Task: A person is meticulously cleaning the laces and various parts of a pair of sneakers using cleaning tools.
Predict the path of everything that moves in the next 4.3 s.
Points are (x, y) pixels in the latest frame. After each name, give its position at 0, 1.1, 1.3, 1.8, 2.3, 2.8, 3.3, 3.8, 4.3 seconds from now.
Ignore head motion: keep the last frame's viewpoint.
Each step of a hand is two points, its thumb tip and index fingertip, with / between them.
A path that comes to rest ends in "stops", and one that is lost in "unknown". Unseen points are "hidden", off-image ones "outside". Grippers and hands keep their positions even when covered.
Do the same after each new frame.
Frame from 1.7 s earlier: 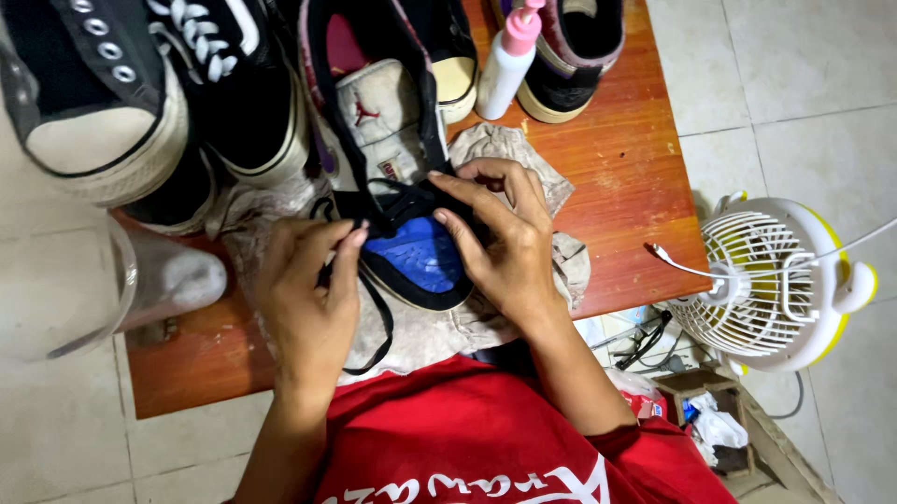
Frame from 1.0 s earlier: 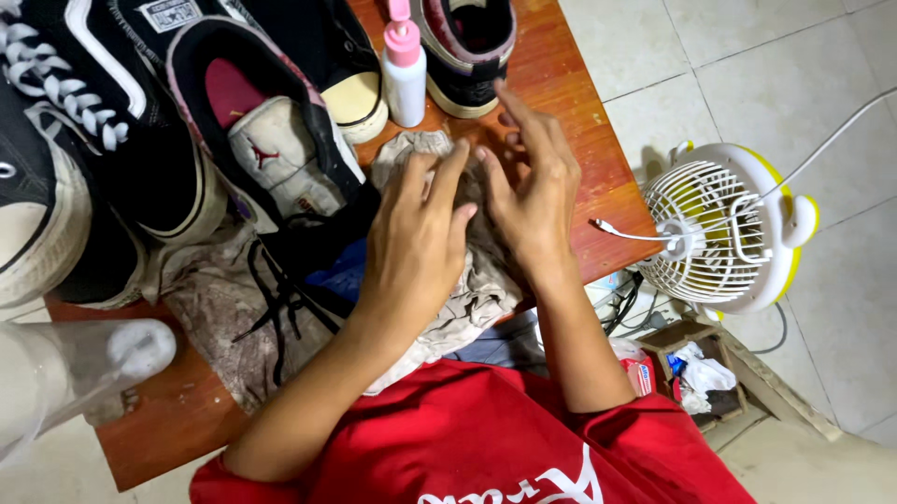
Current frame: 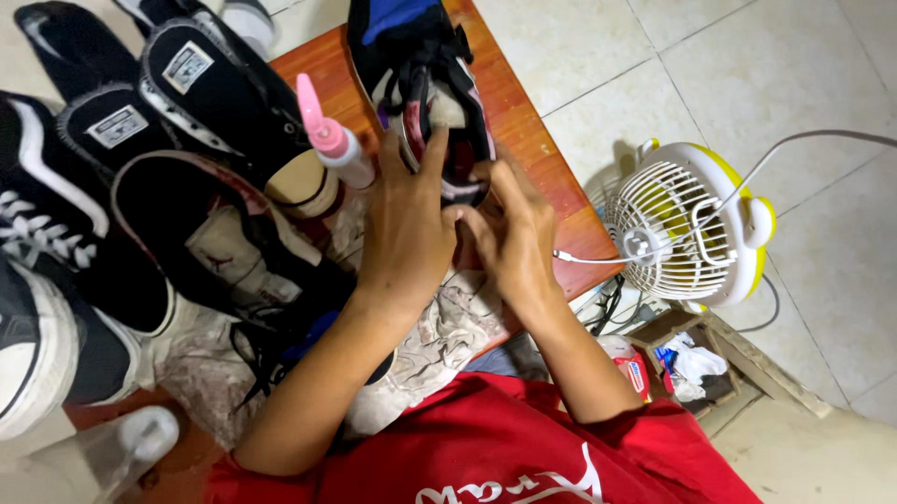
blue-toed Jordan sneaker: (423, 87) (472, 102) (471, 100) (470, 102) (472, 105) (473, 103) (472, 104) (470, 105) (428, 83)
left hand: (458, 209)/(442, 116) (486, 160)/(485, 160) (488, 157)/(483, 154) (483, 159)/(484, 124) (476, 137)/(486, 114) (478, 121)/(481, 115) (474, 132)/(475, 109) (477, 154)/(476, 115) (447, 132)/(447, 108)
right hand: (447, 206)/(470, 179) (541, 173)/(539, 152) (508, 158)/(522, 116) (518, 136)/(504, 113) (525, 124)/(521, 108) (505, 116)/(503, 83) (502, 144)/(556, 63) (497, 164)/(522, 130) (496, 129)/(484, 93)

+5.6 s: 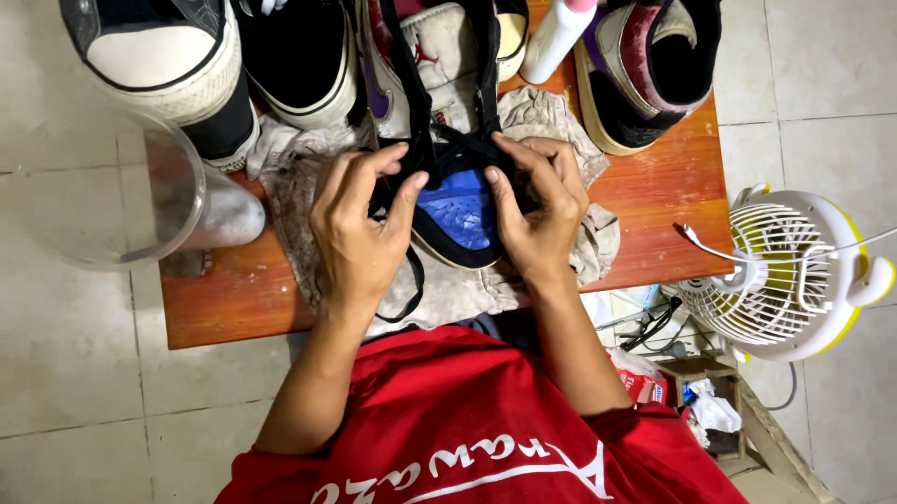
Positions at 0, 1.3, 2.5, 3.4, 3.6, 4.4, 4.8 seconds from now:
blue-toed Jordan sneaker: (443, 115) (444, 113) (446, 117) (448, 117) (446, 119) (430, 97) (431, 101)
black shoelace: (437, 157) (397, 204) (382, 209) (399, 174) (394, 167) (374, 233) (433, 218)
left hand: (421, 170)/(403, 147) (369, 257)/(385, 273) (351, 272)/(354, 273) (393, 151)/(394, 163) (395, 152)/(400, 161) (362, 155)/(368, 142) (415, 184)/(394, 132)
right hand: (491, 161)/(500, 136) (504, 168)/(531, 158) (510, 160)/(524, 147) (483, 167)/(507, 139) (481, 169)/(506, 144) (387, 218)/(363, 185) (457, 336)/(453, 315)

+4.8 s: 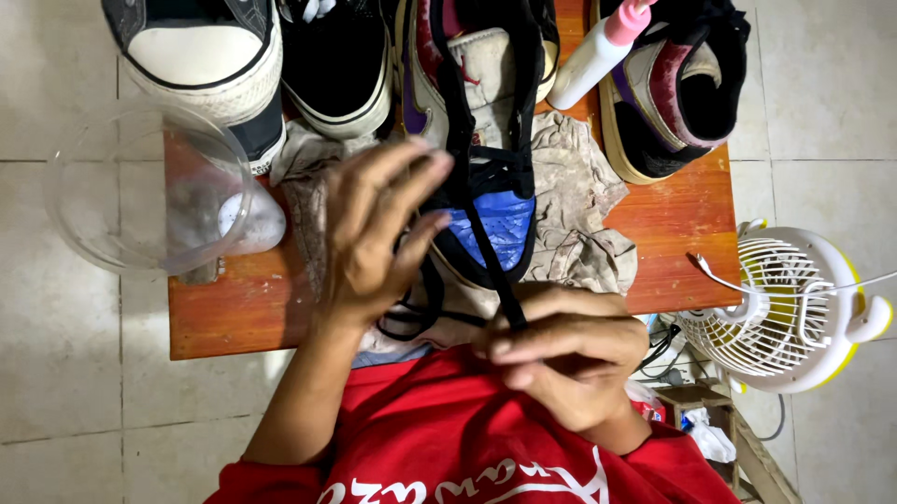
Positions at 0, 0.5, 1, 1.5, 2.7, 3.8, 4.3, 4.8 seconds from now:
black shoelace: (484, 249) (551, 249) (503, 262) (505, 207) (518, 184) (519, 152) (524, 152) (535, 152)
left hand: (452, 210)/(437, 157) (460, 264)/(451, 237) (503, 264)/(527, 224) (395, 229)/(405, 168) (519, 188)/(526, 170) (517, 145)/(516, 145) (521, 149)/(523, 139) (531, 141)/(539, 126)
right hand: (506, 374)/(498, 351) (707, 266)/(860, 250) (531, 274)/(523, 271) (648, 209)/(638, 204) (503, 195)/(551, 166) (538, 149)/(543, 139) (526, 147)/(538, 132) (563, 133)/(561, 131)

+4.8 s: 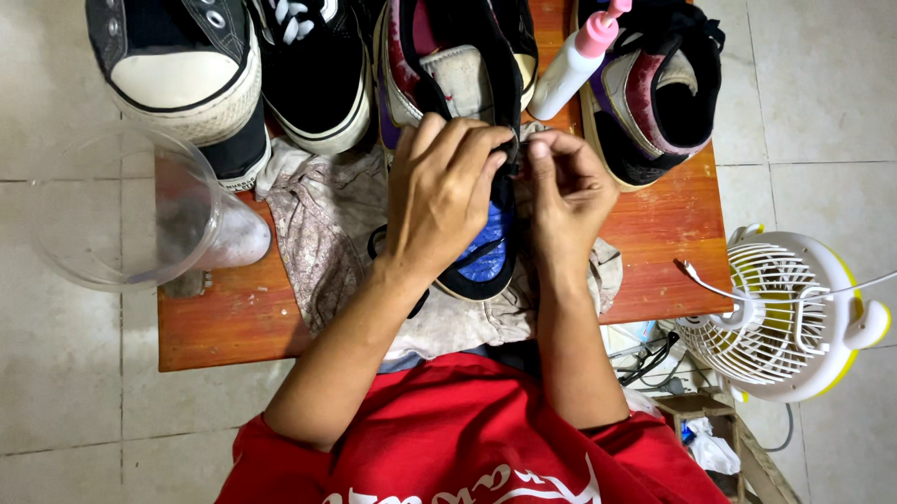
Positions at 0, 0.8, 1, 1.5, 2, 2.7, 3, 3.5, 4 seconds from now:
black shoelace: (513, 160) (530, 174) (513, 172) (551, 198) (515, 158) (532, 165) (514, 151) (526, 154) (530, 155)
left hand: (502, 150)/(509, 135) (482, 223)/(481, 137) (482, 235)/(476, 136) (481, 233)/(476, 136) (479, 237)/(478, 136) (484, 185)/(475, 143) (487, 156)/(477, 137) (485, 155)/(488, 147) (495, 154)/(487, 155)
right hand: (539, 141)/(537, 139) (569, 186)/(572, 161) (514, 176)/(526, 190) (759, 207)/(722, 199) (528, 155)/(526, 167) (556, 161)/(552, 172) (530, 148)/(545, 172) (513, 150)/(541, 153) (532, 156)/(550, 150)

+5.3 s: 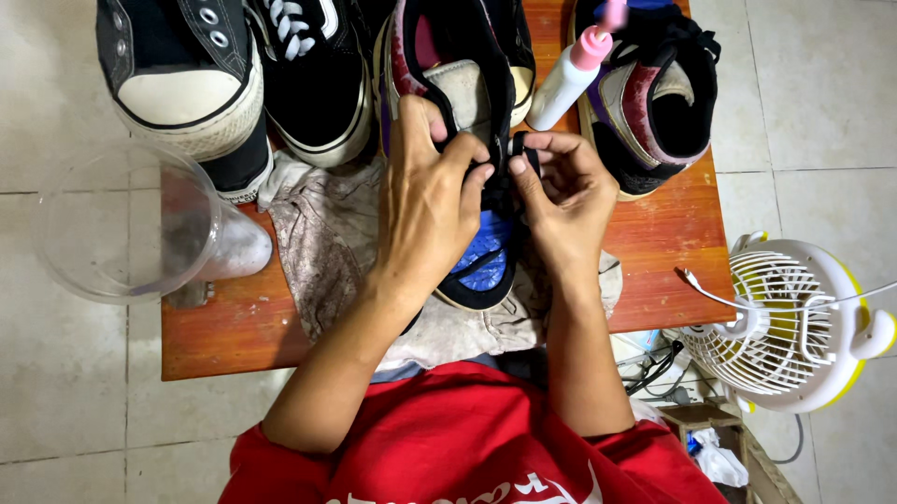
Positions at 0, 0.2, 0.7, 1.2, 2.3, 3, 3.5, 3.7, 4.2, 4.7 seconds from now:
blue-toed Jordan sneaker: (454, 148) (458, 148) (456, 151) (449, 146) (449, 146) (448, 147) (440, 148) (438, 151) (439, 161) (438, 162)
black shoelace: (516, 151) (523, 152) (534, 152) (518, 179) (463, 201) (446, 162) (423, 174) (420, 177) (422, 187) (416, 188)
left hand: (487, 167)/(476, 164) (494, 169)/(481, 163) (493, 156)/(481, 165) (509, 221)/(495, 181) (447, 186)/(457, 174) (428, 168)/(406, 143) (410, 175)/(401, 157) (412, 178)/(403, 161) (420, 187)/(406, 165) (406, 177)/(405, 166)
right hand: (518, 157)/(534, 138) (526, 158)/(540, 137) (537, 155)/(553, 128) (541, 185)/(545, 165) (465, 205)/(469, 191) (462, 158)/(463, 148) (431, 172)/(431, 160) (426, 177)/(434, 172) (435, 179)/(438, 173) (431, 176)/(430, 169)

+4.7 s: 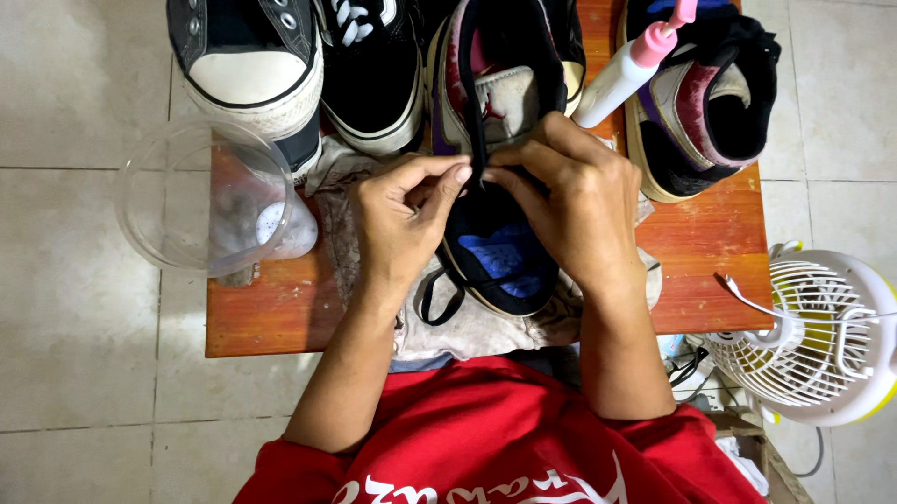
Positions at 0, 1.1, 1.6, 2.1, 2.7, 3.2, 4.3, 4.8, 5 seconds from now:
black shoelace: (476, 179) (467, 252) (453, 264) (487, 204) (484, 215) (485, 198) (487, 181) (449, 186) (462, 277)
left hand: (465, 168)/(466, 157) (455, 262)/(466, 263) (457, 318)/(435, 313) (475, 186)/(465, 189) (477, 220)/(449, 190) (476, 187)/(467, 190) (464, 163)/(468, 165) (421, 202)/(433, 184) (453, 233)/(464, 208)
right hand: (493, 168)/(493, 161) (517, 228)/(553, 218) (533, 224)/(559, 223) (531, 226)/(556, 220) (530, 225)/(557, 221) (532, 224)/(557, 220) (537, 232)/(551, 226) (485, 297)/(490, 280) (478, 296)/(483, 295)

